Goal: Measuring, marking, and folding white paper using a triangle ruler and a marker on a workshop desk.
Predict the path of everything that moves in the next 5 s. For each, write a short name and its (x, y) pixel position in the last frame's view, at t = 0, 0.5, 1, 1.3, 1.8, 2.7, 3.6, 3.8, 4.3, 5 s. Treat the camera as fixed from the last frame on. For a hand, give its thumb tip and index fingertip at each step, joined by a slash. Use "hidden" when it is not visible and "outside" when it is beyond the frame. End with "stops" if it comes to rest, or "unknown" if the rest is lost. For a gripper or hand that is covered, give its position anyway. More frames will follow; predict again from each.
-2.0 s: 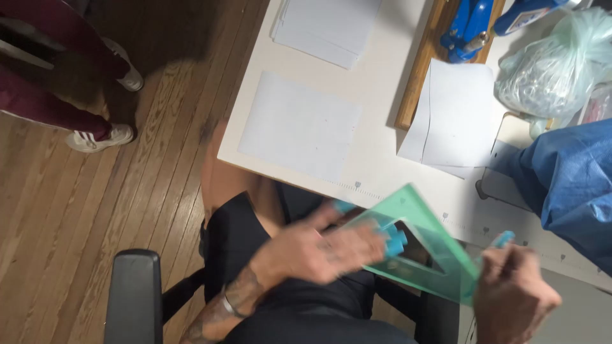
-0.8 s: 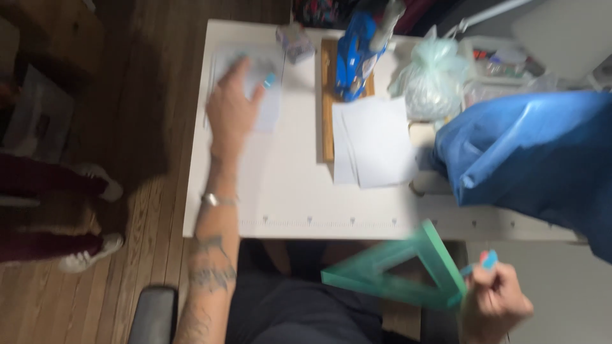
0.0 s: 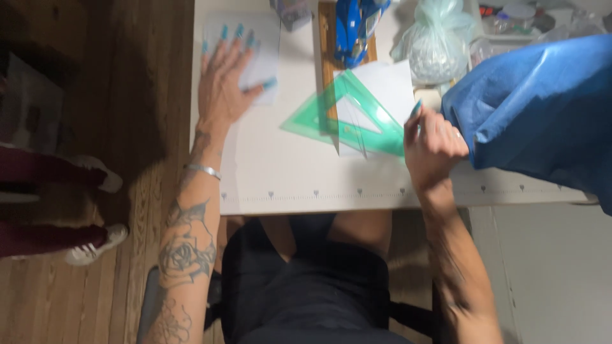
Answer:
green triangle ruler: (350, 118) (346, 143) stops
white paper sheet: (245, 55) (243, 53) (213, 17) (290, 197) (288, 161) (292, 206) (292, 216) (292, 218) (288, 221) (274, 218)
left hand: (272, 83)/(253, 37) (263, 78)/(257, 59) (176, 54)/(186, 23) (240, 159)/(247, 144) (249, 162)/(254, 169) (285, 180)/(264, 208) (291, 184)/(295, 199) (291, 185)/(291, 203) (291, 187)/(300, 194) (277, 184)/(284, 182)
right hand: (423, 107)/(423, 131) (407, 189)/(415, 194) (424, 176)/(426, 179) (333, 190)/(359, 105) (287, 179)/(298, 156) (291, 157)/(295, 148) (306, 160)/(309, 158) (307, 160)/(308, 159) (315, 159)/(305, 162) (400, 174)/(413, 180)

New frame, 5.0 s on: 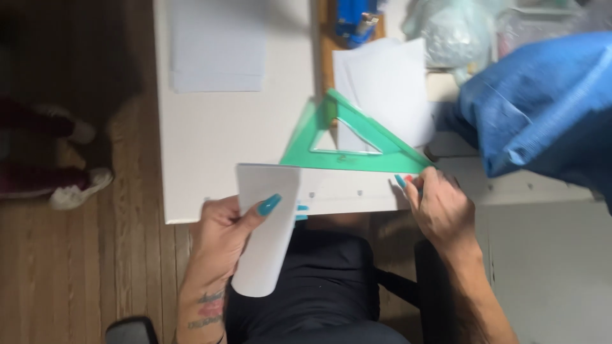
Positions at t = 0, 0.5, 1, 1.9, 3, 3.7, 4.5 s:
green triangle ruler: (344, 140) (344, 140) (344, 140) (344, 140) (344, 140) (344, 140) (388, 172)
white paper sheet: (265, 229) (293, 253) (301, 259) (272, 226) (248, 169) (245, 147) (241, 153)
small red marker: (408, 180) (388, 181) (358, 183) (396, 153) hidden hidden hidden
left hand: (268, 210)/(276, 202) (312, 230)/(315, 237) (316, 241)/(318, 246) (261, 207)/(278, 196) (231, 204)/(229, 173) (234, 181)/(238, 146) (231, 196)/(236, 162)
right hand: (406, 180)/(421, 187) (379, 212)/(380, 209) (352, 192)/(357, 190) (394, 155)/(392, 172) (289, 242)/(290, 235) (379, 159)/(377, 156) (454, 162)/(450, 162)

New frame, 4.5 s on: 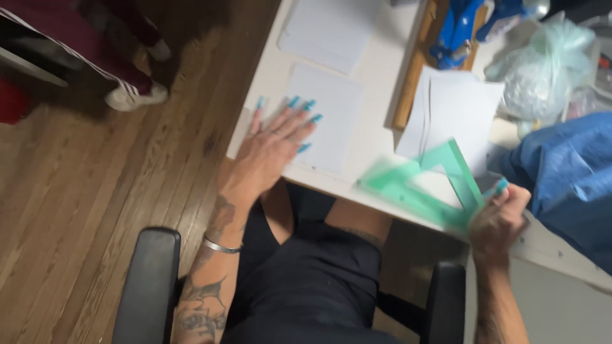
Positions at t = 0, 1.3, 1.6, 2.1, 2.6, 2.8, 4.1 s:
green triangle ruler: (436, 186) (354, 194) (352, 192) (349, 189) (348, 188) (349, 188) (343, 193)
left hand: (304, 146)/(320, 118) (339, 225)/(333, 189) (337, 227)/(332, 189) (334, 223)/(329, 184) (333, 223)/(329, 184) (332, 223)/(328, 184) (330, 230)/(323, 190)
right hand: (509, 191)/(502, 192) (417, 179)/(412, 179) (415, 178)/(411, 187) (412, 176)/(411, 191) (410, 173)/(409, 188) (411, 173)/(408, 187) (325, 152)/(337, 167)

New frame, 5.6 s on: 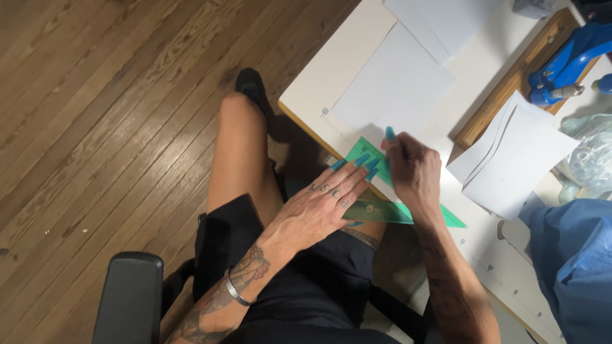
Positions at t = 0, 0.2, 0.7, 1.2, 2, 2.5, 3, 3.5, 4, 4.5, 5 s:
small red marker: (384, 145) (381, 147) hidden hidden (392, 144) (413, 138) (410, 139) (409, 139) (407, 139) (422, 130) (356, 130)
left hand: (360, 222)/(372, 179) (360, 221)/(370, 179) (361, 222)/(370, 179) (362, 221)/(371, 179) (361, 224)/(377, 181) (357, 221)/(374, 179) (350, 213)/(367, 170) (355, 217)/(372, 174) (354, 214)/(371, 170) (351, 216)/(369, 172) (349, 217)/(357, 173)
right hand: (390, 141)/(390, 159) (388, 142)/(392, 165) (384, 144)/(391, 167) (387, 142)/(392, 168) (397, 140)/(393, 162) (421, 129)/(410, 153) (419, 131)/(410, 156) (417, 130)/(409, 154) (415, 131)/(407, 156) (430, 123)/(417, 146) (363, 125)/(369, 148)

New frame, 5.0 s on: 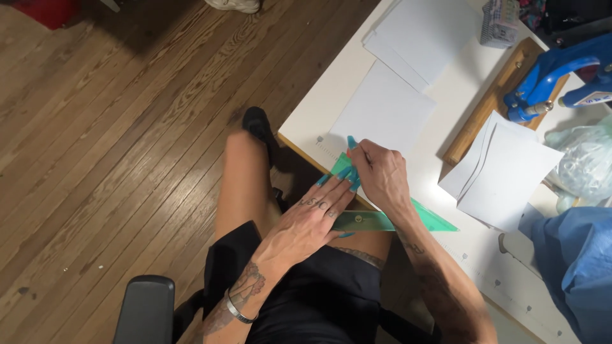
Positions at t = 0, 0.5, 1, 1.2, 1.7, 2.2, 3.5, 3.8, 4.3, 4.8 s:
green triangle ruler: (370, 202) (367, 202) (364, 202) (364, 203) (366, 204) (366, 205) (365, 221) (378, 230) (409, 239) (420, 230)
white paper sheet: (382, 118) (382, 118) (382, 118) (382, 118) (382, 118) (382, 118) (382, 118) (382, 118) (367, 134) (378, 148)
left hand: (350, 233)/(353, 191) (347, 232)/(351, 189) (345, 230)/(349, 189) (348, 231)/(350, 189) (347, 233)/(351, 191) (346, 232)/(351, 191) (339, 257)/(343, 218) (360, 239)/(390, 174) (382, 157)/(390, 114) (390, 178)/(396, 134)
right hand: (356, 148)/(364, 168) (352, 146)/(361, 167) (354, 147)/(362, 168) (354, 149)/(356, 166) (359, 151)/(359, 171) (358, 152)/(359, 169) (460, 209)/(454, 228) (496, 240)/(477, 251) (521, 280)/(503, 286) (516, 264)/(505, 281)

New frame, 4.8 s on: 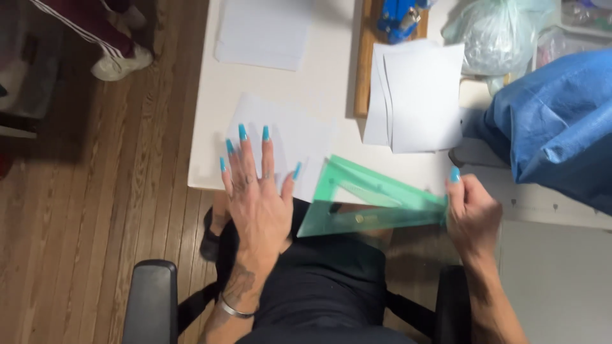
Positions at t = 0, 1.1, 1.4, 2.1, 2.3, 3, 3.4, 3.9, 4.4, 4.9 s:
green triangle ruler: (361, 196) (350, 174) (336, 171) (328, 171) stops
left hand: (293, 176)/(266, 139) (285, 176)/(275, 144) (284, 177)/(274, 145) (299, 184)/(280, 141) (299, 184)/(280, 143) (299, 186)/(280, 142) (299, 183)/(278, 140) (300, 183)/(278, 142) (300, 185)/(278, 142) (327, 206)/(315, 167)
right hand: (456, 180)/(455, 201) (387, 182)/(382, 186) (356, 170)/(357, 175) (348, 175)/(350, 179) (348, 172)/(351, 178) stops

